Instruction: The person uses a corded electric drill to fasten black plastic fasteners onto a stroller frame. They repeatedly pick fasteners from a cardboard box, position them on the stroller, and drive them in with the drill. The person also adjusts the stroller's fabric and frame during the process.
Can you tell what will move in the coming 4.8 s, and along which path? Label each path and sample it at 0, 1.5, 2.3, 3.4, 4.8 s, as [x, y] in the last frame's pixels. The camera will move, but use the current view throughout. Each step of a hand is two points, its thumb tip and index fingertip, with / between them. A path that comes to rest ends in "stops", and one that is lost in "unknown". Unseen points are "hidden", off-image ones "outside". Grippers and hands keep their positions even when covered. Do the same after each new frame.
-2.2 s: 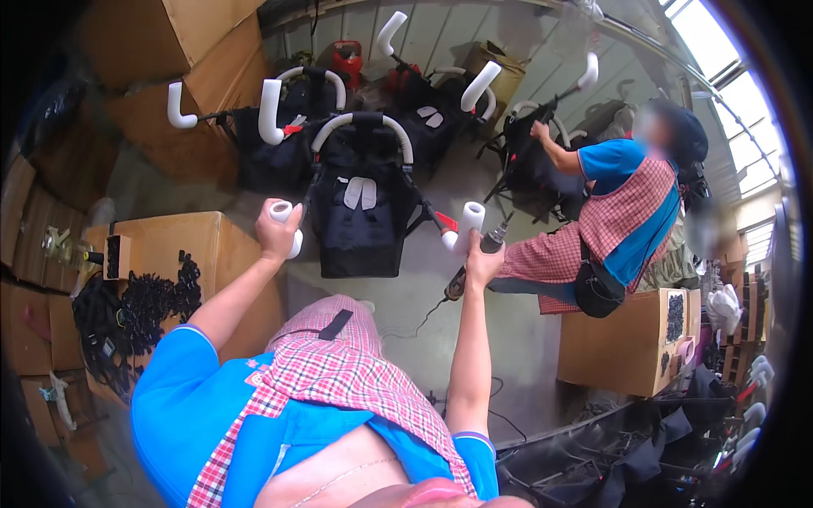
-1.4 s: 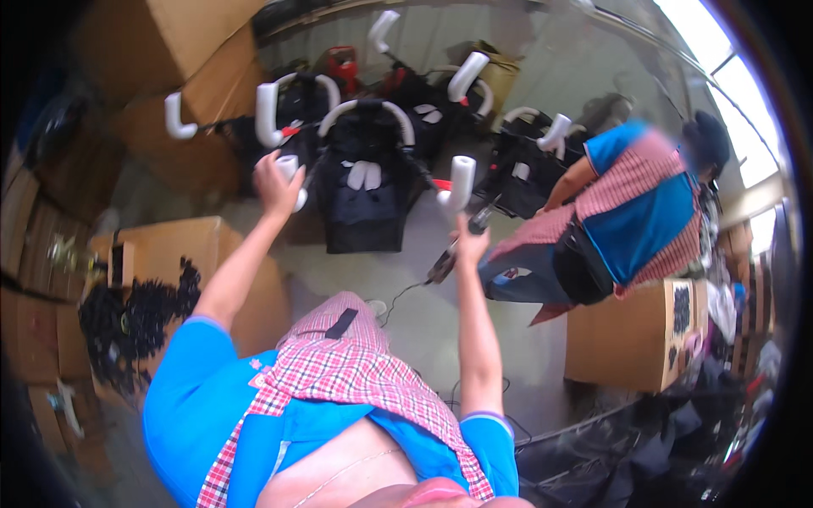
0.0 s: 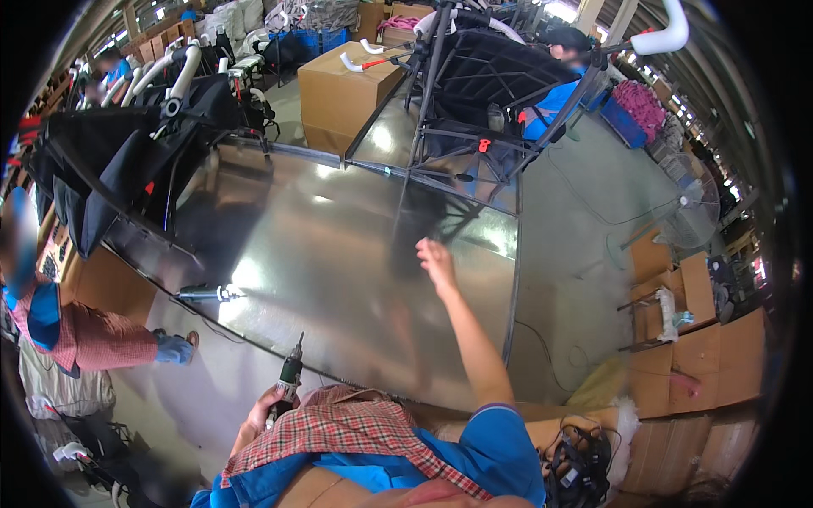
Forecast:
black stroller with white handles: [493, 99] [378, 301] stops
green corded electric drill: [286, 387] [313, 411] [392, 501] outside [323, 471]
left hand: [280, 389]/[297, 386] [307, 417]/[321, 418] outside/[393, 499] outside [316, 499]/[370, 444]
right hand: [425, 240]/[418, 244] [365, 406]/[398, 390] outside outside [459, 438]/[467, 434]

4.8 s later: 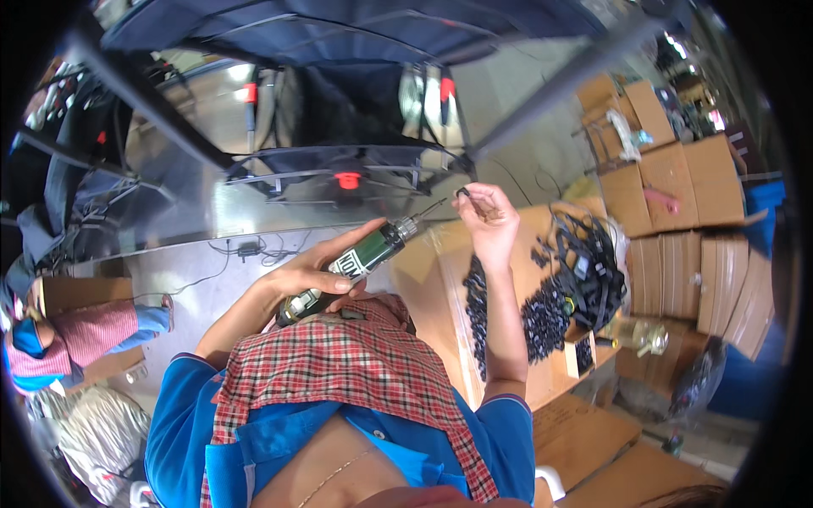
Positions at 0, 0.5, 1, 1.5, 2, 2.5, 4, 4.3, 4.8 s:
black stroller with white handles: [346, 83] [346, 83] [362, 56] [354, 57] [350, 57] [343, 53] [357, 60] stops
green corded electric drill: [346, 267] [256, 235] [240, 227] [256, 158] [261, 152] [269, 147] [430, 297] [456, 314] [470, 325]
small black plastic fastener: [461, 193] [327, 132] [268, 117] [271, 69] [277, 71] [274, 65] hidden hidden hidden
left hand: [351, 291]/[380, 226] [255, 257]/[279, 184] [224, 254]/[250, 178] [268, 146]/[249, 123] [279, 145]/[253, 119] [288, 140]/[256, 117] [445, 312]/[449, 272] [476, 330]/[474, 290] [482, 348]/[490, 304]
right hand: [461, 199]/[466, 189] [335, 139]/[330, 120] [274, 75]/[291, 78] [275, 79]/[278, 77] [284, 72]/[288, 71] [281, 69]/[285, 71] [517, 314]/[520, 312] [517, 306]/[521, 306] [523, 311]/[514, 309]

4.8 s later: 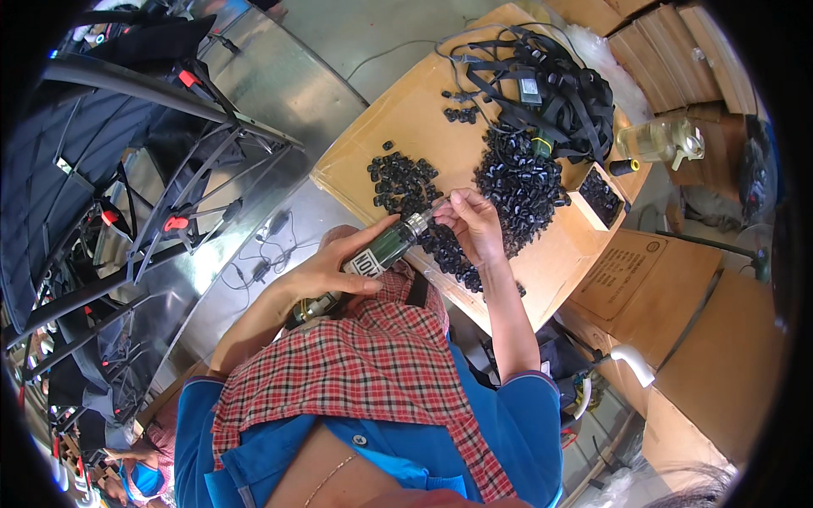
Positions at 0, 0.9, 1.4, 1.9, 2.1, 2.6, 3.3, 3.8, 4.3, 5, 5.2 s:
black stroller with white handles: [108, 165] [108, 165] [108, 165] [108, 165] [108, 165] [120, 143] [127, 141] [133, 139] [129, 140] [137, 135] [136, 136]
green corded electric drill: [363, 265] [370, 260] [324, 267] [231, 278] [197, 286] [174, 274] [169, 186] [176, 163] [182, 158] [173, 153] [174, 187]
small black plastic fastener: hidden hidden [433, 167] [285, 157] [198, 177] [156, 170] [191, 80] [190, 75] [188, 74] hidden hidden
left hand: [382, 289]/[393, 218] [371, 284]/[389, 215] [330, 296]/[354, 212] [234, 309]/[243, 217] [196, 316]/[204, 223] [168, 294]/[173, 216] [168, 175]/[162, 143] [175, 149]/[172, 127] [187, 143]/[173, 126] [181, 142]/[160, 125] [177, 177]/[166, 147]
right hand: [457, 195]/[448, 197] [530, 210]/[531, 205] [446, 170]/[437, 155] [292, 137]/[287, 134] [230, 47]/[225, 61] [191, 53]/[176, 59] [181, 81]/[179, 67] [186, 77]/[181, 66] [192, 72]/[184, 65] [201, 70]/[198, 63] [201, 72]/[198, 62]

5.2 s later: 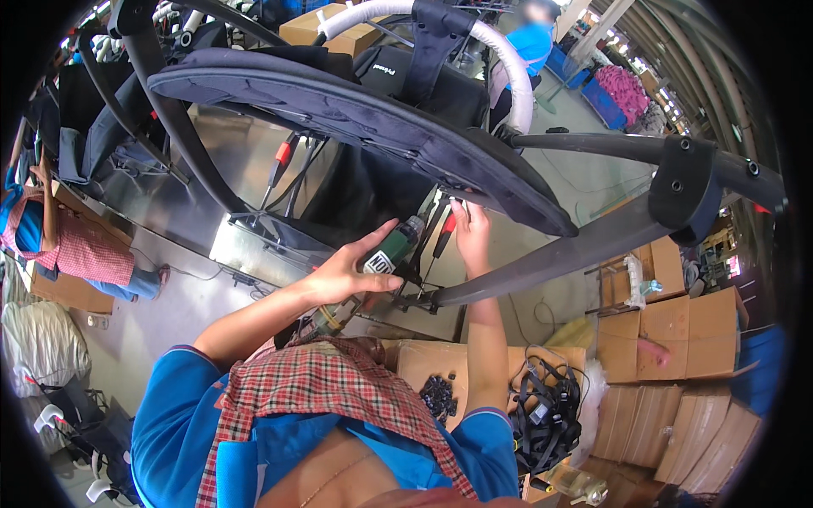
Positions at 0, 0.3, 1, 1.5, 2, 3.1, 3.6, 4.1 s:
black stroller with white handles: [379, 155] [379, 156] [372, 171] stops
green corded electric drill: [375, 267] [358, 285] [282, 335] hidden hidden [326, 335] [326, 339] [324, 349]
left hand: [400, 286]/[397, 226] [377, 310]/[380, 240] [284, 358]/[312, 305] unknown
right hand: [455, 205]/[461, 193] [448, 201]/[459, 191] [399, 322]/[402, 318] [384, 304]/[389, 300] [381, 292]/[383, 291] [448, 310]/[438, 304] [440, 317]/[431, 310] [429, 352]/[421, 342]

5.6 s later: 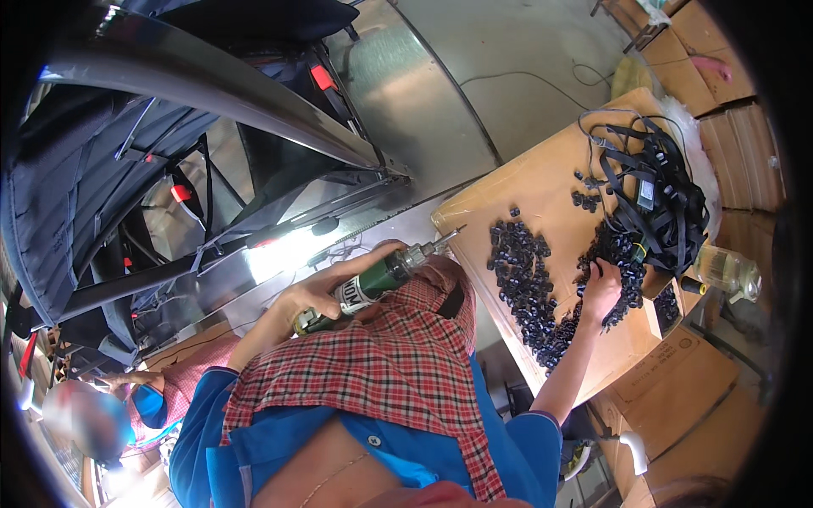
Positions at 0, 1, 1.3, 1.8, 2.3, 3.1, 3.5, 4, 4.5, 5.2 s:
black stroller with white handles: [210, 140] [210, 140] [210, 140] [210, 140] [210, 140] [226, 106] [204, 127] [214, 124] stops
green corded electric drill: [354, 291] [350, 294] [342, 294] [319, 305] [308, 315] [308, 321] [294, 321] [270, 265] [277, 237] [298, 181]
small black plastic fastener: hidden [578, 208] [479, 183] [423, 191] [392, 204] [351, 205] [326, 208] [259, 131] [260, 97] [321, 59]
left hand: [339, 317]/[398, 246] [337, 322]/[401, 238] [327, 329]/[382, 235] [303, 344]/[359, 237] [295, 360]/[341, 246] [294, 368]/[330, 254] [284, 370]/[320, 258] [271, 303]/[275, 190] [288, 254]/[275, 159] [319, 183]/[289, 130]
right hand: [595, 265]/[600, 261] [584, 221]/[583, 211] [490, 184]/[481, 163] [429, 183]/[417, 170] [377, 184]/[355, 176] [343, 245]/[341, 195] [379, 236]/[342, 208] [351, 46]/[342, 23] [319, 56]/[312, 36] [322, 61]/[311, 48]

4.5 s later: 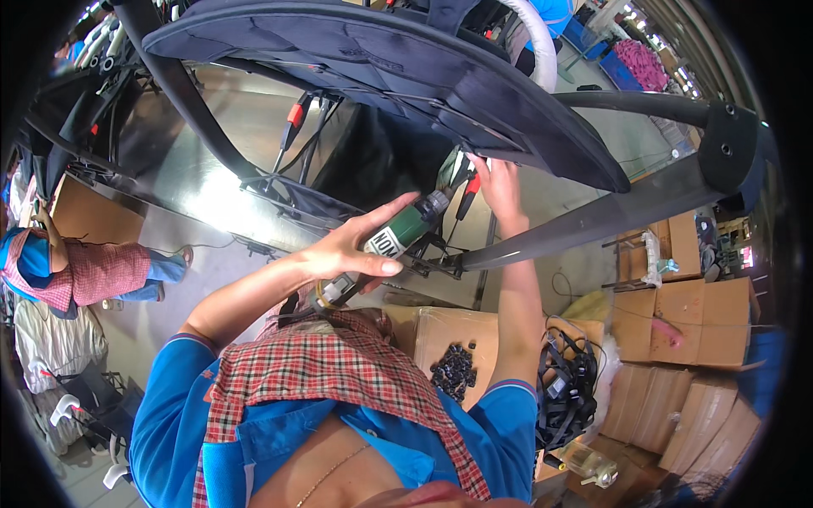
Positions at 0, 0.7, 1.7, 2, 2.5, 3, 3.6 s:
green corded electric drill: [380, 246] [412, 223] [414, 231] [416, 228] [416, 225] [419, 225] [431, 226]
left hand: [404, 272]/[413, 196] [441, 246]/[426, 185] [442, 253]/[425, 188] [442, 248]/[426, 185] [440, 245]/[430, 183] [441, 243]/[431, 180] [446, 242]/[440, 184]
right hand: [470, 156]/[480, 141] [465, 159]/[470, 145] [468, 163]/[473, 157] stops

